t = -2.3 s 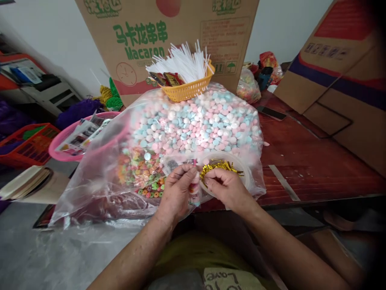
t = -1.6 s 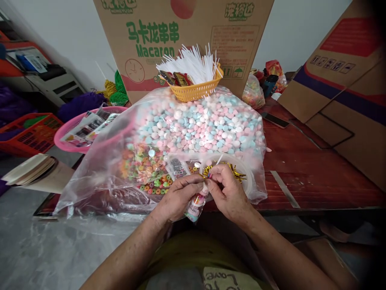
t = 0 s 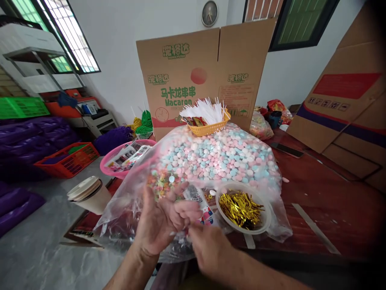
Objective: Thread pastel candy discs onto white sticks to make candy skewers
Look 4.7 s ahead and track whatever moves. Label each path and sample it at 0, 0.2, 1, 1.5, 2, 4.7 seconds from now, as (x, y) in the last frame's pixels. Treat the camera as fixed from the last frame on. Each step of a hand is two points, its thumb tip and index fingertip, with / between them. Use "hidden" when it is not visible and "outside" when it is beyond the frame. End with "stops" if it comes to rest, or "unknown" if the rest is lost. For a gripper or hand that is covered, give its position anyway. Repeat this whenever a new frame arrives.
wrapped candy skewer: (180, 211) (197, 209) (195, 206) (244, 214) hidden hidden
left hand: (159, 194)/(192, 208) (179, 200)/(203, 236) (201, 216)/(205, 220) (239, 255)/(238, 260) (217, 226)/(214, 219) (212, 194)/(212, 196)
right hand: (197, 234)/(194, 237) (201, 219)/(201, 227) (199, 219)/(203, 229) (240, 230)/(237, 224) outside unknown

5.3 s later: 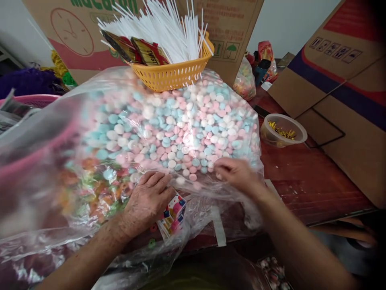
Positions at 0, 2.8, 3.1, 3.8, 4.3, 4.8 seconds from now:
large clear plastic bag of candy: (160, 149) (195, 151) (190, 151) stops
stack of printed clear wrappers: (171, 213) (171, 213) (160, 213) (159, 218) (172, 226) (206, 215)
left hand: (169, 193)/(173, 191) (120, 126)/(118, 114) (142, 248)/(144, 234) (172, 224)/(172, 209) (164, 230)/(168, 212) (165, 214)/(168, 213)

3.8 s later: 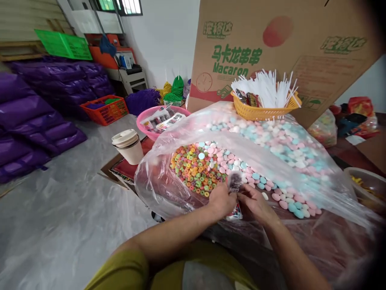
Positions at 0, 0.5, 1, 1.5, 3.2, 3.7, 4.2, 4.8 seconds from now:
large clear plastic bag of candy: (253, 165) (253, 165) (253, 165) (253, 165) (263, 164) (248, 153) (245, 164) (262, 166)
stack of printed clear wrappers: (235, 192) (247, 199) (277, 202) outside hidden hidden hidden hidden
left hand: (240, 202)/(241, 194) (238, 200)/(241, 192) (231, 196)/(232, 198) (287, 187)/(286, 187) (234, 150)/(233, 145) (243, 178)/(245, 155) (155, 164)/(154, 166) (182, 163)/(173, 151)
right hand: (238, 194)/(234, 189) (247, 202)/(242, 198) (277, 202)/(273, 193) outside (301, 161)/(305, 157) unknown

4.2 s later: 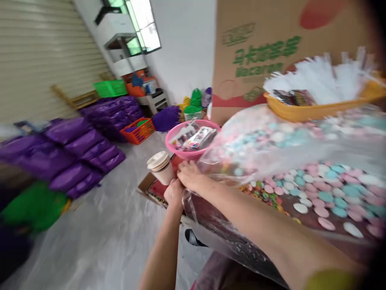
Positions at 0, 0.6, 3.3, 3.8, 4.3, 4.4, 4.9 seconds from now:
large clear plastic bag of candy: (296, 177) (342, 182) (295, 184) (295, 184) (307, 174) (308, 171) (295, 172)
bunch of white sticks: hidden hidden outside (327, 203) (295, 224) (310, 238) (310, 238)
left hand: (184, 184)/(184, 186) (216, 186)/(204, 173) (305, 121)/(316, 100) (317, 157)/(322, 160) (362, 105)/(350, 110) (357, 113)/(347, 114) (301, 182)/(292, 182)
right hand: (180, 176)/(180, 180) (266, 177)/(272, 191) (343, 52)/(351, 48) (351, 218)/(331, 212) (321, 240)/(319, 219) (354, 224)/(346, 226) outside

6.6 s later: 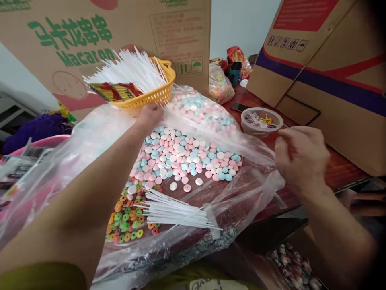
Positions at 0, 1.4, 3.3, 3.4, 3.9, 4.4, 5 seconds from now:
large clear plastic bag of candy: (175, 157) (157, 165) (152, 170) (157, 170) (169, 172) (162, 169) (167, 164)
bunch of white sticks: (175, 212) (175, 212) (175, 212) (175, 212) (173, 226) (156, 226) (156, 226)
right hand: (261, 153)/(254, 147) (186, 150)/(188, 151) (253, 169)/(253, 158) unknown

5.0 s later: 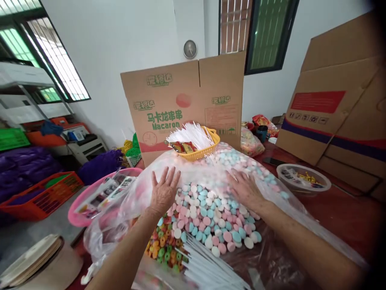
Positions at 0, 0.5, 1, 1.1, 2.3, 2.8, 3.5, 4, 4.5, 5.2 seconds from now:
large clear plastic bag of candy: (208, 205) (205, 204) (207, 209) (207, 210) (209, 207) (209, 209) (205, 213) stops
bunch of white sticks: (211, 267) (211, 267) (211, 267) (211, 267) (211, 267) (211, 267) (209, 282) outside stops
single white stick: hidden hidden hidden hidden hidden hidden hidden hidden (223, 244) (215, 270)
pink candy disc: hidden hidden hidden hidden hidden hidden hidden (227, 237) (206, 251) (199, 266)
blue candy disc: hidden hidden hidden hidden hidden hidden hidden (188, 238) (201, 250) (196, 259)
left hand: (177, 187)/(180, 176) (183, 166)/(183, 167) unknown
right hand: (231, 189)/(225, 175) (222, 154)/(220, 149) (203, 177)/(198, 169) (208, 176)/(203, 168) (201, 157)/(202, 154) (247, 218)/(243, 215) (231, 270)/(234, 283) (233, 241)/(232, 243) (206, 249)/(209, 252) (203, 264)/(204, 269)

